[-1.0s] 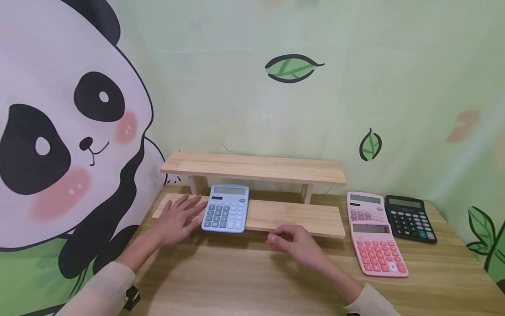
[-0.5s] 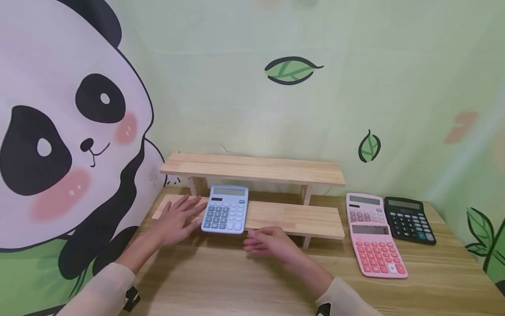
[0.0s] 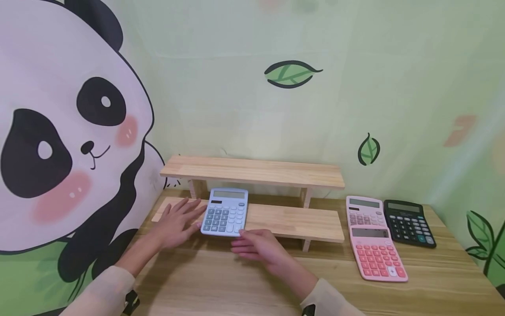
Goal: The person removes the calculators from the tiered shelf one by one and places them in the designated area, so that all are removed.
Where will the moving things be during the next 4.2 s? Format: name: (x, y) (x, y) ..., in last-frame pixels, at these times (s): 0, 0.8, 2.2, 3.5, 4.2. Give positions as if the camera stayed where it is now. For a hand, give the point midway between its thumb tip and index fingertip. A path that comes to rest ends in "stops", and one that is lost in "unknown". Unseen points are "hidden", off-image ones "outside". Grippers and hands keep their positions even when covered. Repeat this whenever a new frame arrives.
light blue calculator: (225, 212) (229, 214) (238, 223) (248, 226) (299, 223)
right hand: (236, 228) (238, 229) (245, 231) (253, 229) (301, 225)

